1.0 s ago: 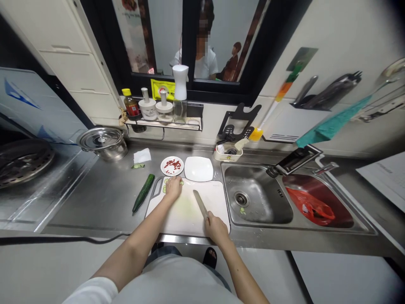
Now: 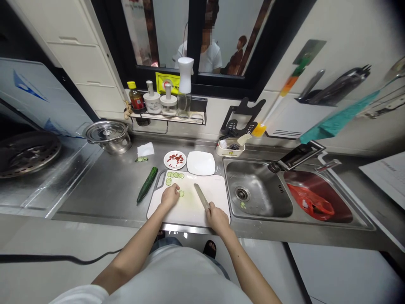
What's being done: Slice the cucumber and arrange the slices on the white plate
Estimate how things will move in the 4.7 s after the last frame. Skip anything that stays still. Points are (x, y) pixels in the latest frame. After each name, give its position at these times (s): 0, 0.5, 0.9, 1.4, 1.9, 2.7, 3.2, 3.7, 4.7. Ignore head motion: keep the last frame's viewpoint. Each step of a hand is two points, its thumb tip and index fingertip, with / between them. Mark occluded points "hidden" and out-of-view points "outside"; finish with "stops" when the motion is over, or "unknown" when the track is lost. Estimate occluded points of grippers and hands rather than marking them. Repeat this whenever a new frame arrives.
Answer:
kitchen knife: (203, 200) (194, 208) (193, 209) (192, 207) (191, 206) (191, 205) (191, 201) (191, 202) (200, 206)
right hand: (209, 208)/(209, 209) (203, 218)/(202, 218) (202, 219)/(200, 217) (202, 217)/(198, 214) (201, 216)/(197, 212) (200, 215)/(197, 213) (203, 211)/(199, 208) (203, 212)/(199, 210) (206, 215)/(206, 216)

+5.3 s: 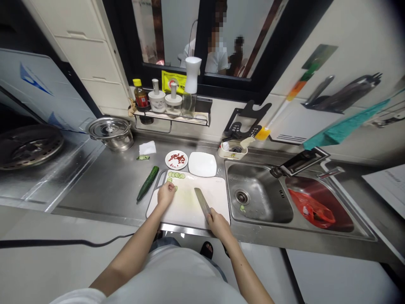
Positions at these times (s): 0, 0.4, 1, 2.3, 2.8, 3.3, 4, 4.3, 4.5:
kitchen knife: (203, 204) (203, 204) (203, 204) (204, 205) (203, 204) (203, 204) (196, 209) stops
cucumber slice: (183, 177) (183, 177) (183, 177) (183, 177) (186, 192) stops
left hand: (174, 187)/(174, 188) (166, 184)/(166, 183) (166, 184)/(166, 184) (182, 176)/(183, 176) (183, 191)/(184, 189) (181, 192)/(183, 191) stops

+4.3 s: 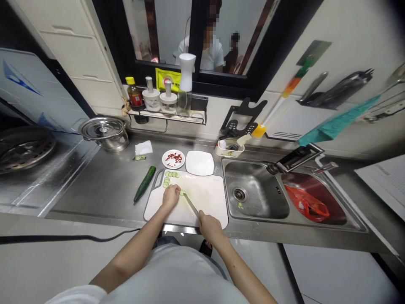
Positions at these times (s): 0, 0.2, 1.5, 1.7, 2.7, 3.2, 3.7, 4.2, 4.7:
kitchen knife: (193, 208) (192, 207) (192, 205) (191, 205) (190, 200) (191, 200) (191, 200) (191, 200) (195, 207)
right hand: (203, 218)/(200, 217) (203, 218)/(199, 216) (201, 217)/(198, 214) (201, 216)/(198, 213) (202, 212)/(198, 208) (203, 209)/(199, 207) (203, 210)/(199, 208) (204, 212)/(199, 209) (205, 218)/(202, 216)

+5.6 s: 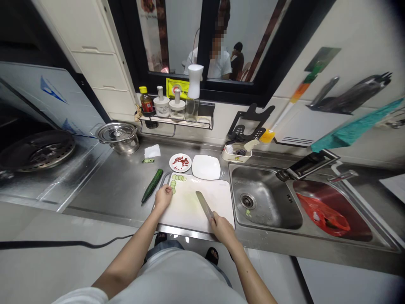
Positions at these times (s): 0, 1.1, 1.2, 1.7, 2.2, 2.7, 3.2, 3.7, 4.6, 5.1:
kitchen knife: (206, 208) (208, 207) (208, 208) (210, 210) (210, 210) (210, 210) (208, 211) (201, 212) (195, 207) (194, 207)
cucumber slice: (182, 178) (182, 178) (182, 178) (183, 178) (183, 178) (184, 178) (187, 195) stops
left hand: (171, 191)/(171, 190) (177, 183)/(178, 181) (179, 181)/(180, 179) (182, 179)/(181, 178) (182, 178)/(182, 177) (182, 178)/(184, 178) (185, 193)/(188, 193) (182, 191)/(184, 190) stops
right hand: (213, 218)/(211, 218) (214, 217)/(213, 219) (215, 218)/(214, 219) (217, 220)/(216, 222) (217, 220)/(215, 221) (217, 221)/(215, 223) (215, 222)/(214, 223) (209, 222)/(207, 222) (204, 219)/(201, 216) (204, 218)/(201, 215)

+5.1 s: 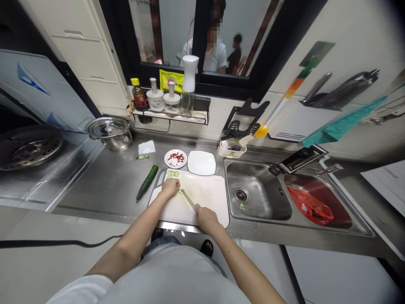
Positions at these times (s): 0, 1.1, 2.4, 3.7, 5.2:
kitchen knife: (190, 202) (190, 201) (190, 200) (202, 206) (201, 205)
cucumber slice: (180, 191) (180, 191) (180, 191) (182, 191) (166, 190)
left hand: (178, 188)/(178, 187) (178, 188)/(179, 187) (178, 188)/(179, 187) (176, 189)/(179, 188) (162, 190)/(163, 190)
right hand: (200, 213)/(197, 210) (201, 213)/(197, 210) (202, 212)/(197, 208) (209, 217)/(207, 217) (208, 215)/(206, 215)

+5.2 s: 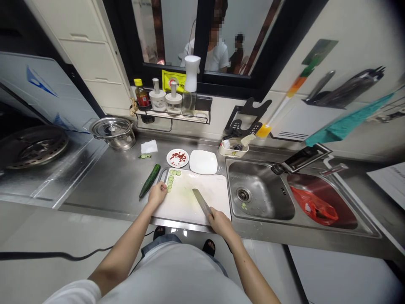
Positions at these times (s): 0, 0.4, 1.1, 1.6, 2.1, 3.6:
cucumber slice: (178, 173) (178, 173) (178, 173) (178, 173) (180, 175) (187, 191)
left hand: (165, 189)/(166, 189) (164, 189)/(166, 188) (170, 182)/(171, 181) (177, 174)/(177, 171) (179, 174)/(179, 173) (182, 188)/(184, 187)

